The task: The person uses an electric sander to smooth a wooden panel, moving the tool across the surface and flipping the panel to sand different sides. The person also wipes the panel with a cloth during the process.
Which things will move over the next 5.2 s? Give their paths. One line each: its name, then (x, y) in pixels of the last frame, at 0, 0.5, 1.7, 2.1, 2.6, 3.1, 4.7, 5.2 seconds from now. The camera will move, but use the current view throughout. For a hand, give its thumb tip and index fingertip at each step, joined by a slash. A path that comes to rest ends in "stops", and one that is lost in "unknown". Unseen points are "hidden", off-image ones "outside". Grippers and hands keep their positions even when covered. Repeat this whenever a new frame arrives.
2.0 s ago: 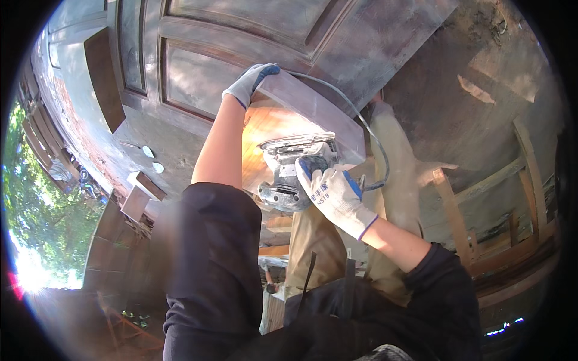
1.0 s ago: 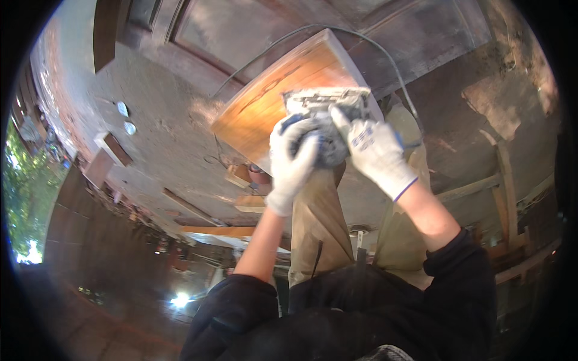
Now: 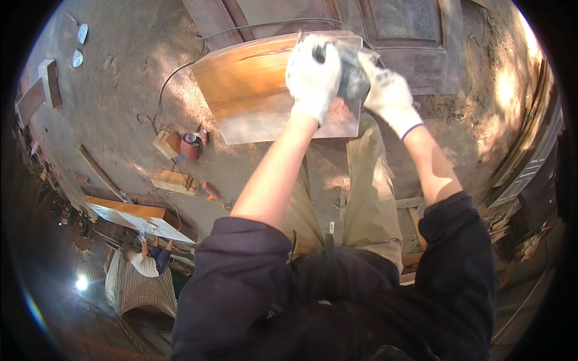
electric sander: (343, 70) (324, 123) (386, 81) (372, 123) (259, 139) (274, 143) (346, 58) (193, 88)
left hand: (330, 50)/(322, 52) (321, 116)/(317, 111) (420, 19)/(412, 11) (391, 139)/(382, 119) (235, 138)/(236, 137) (252, 145)/(254, 142) (317, 55)/(316, 54) (167, 87)/(173, 83)
right hand: (371, 90)/(358, 55) (337, 145)/(338, 113) (382, 65)/(383, 62) (374, 139)/(384, 116) (281, 145)/(267, 125) (300, 154)/(284, 127) (356, 84)/(317, 55) (192, 100)/(173, 91)

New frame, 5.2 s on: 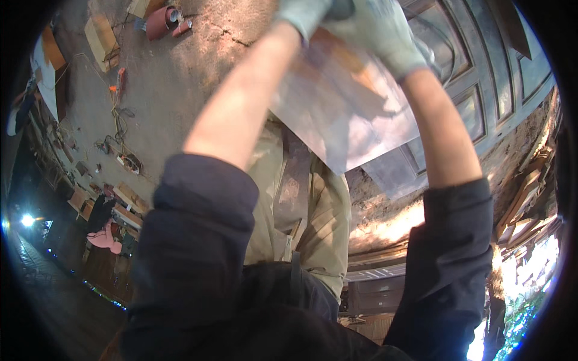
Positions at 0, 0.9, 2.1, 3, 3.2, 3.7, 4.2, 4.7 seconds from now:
electric sander: (341, 9) (393, 77) (362, 51) (297, 36) outside (308, 111) (340, 35) (351, 162)
left hand: outside (406, 59)/(398, 69) (375, 31)/(367, 34) (293, 5)/(290, 11) outside (303, 97)/(297, 95) outside/(330, 6) (345, 160)/(340, 153)
right hand: (332, 15)/outside (388, 104)/(404, 66) (356, 74)/(375, 34) (283, 50)/(291, 16) (315, 13)/outside (296, 146)/(306, 106) (317, 43)/(336, 19) (341, 190)/(350, 160)

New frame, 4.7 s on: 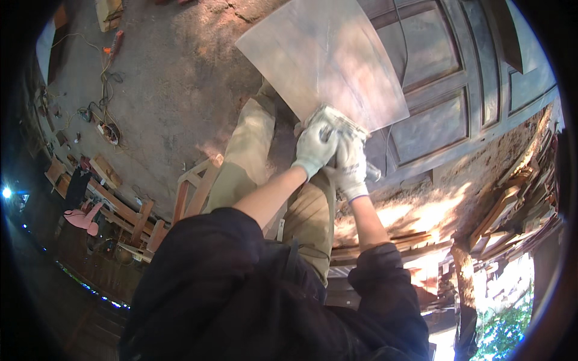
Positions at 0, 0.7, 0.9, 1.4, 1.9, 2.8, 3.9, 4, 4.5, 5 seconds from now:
electric sander: (337, 135) (382, 92) (393, 82) (353, 103) (312, 15) (320, 128) (278, 94) (264, 77) (310, 54) (331, 135)
left hand: (332, 132)/(327, 125) outside (399, 63)/(390, 65) (355, 86)/(346, 90) outside (292, 111)/(293, 110) (259, 76)/(264, 75) (249, 54)/(256, 56) (289, 26)/(300, 30) (331, 138)/(326, 133)
right hand: (324, 165)/(337, 133) (367, 22)/(380, 6) (383, 91)/(402, 68) (335, 126)/(356, 89) (310, 6)/outside (304, 143)/(306, 129) (272, 111)/(266, 77) (259, 89)/(251, 54) (297, 73)/(294, 36) (336, 156)/(336, 132)

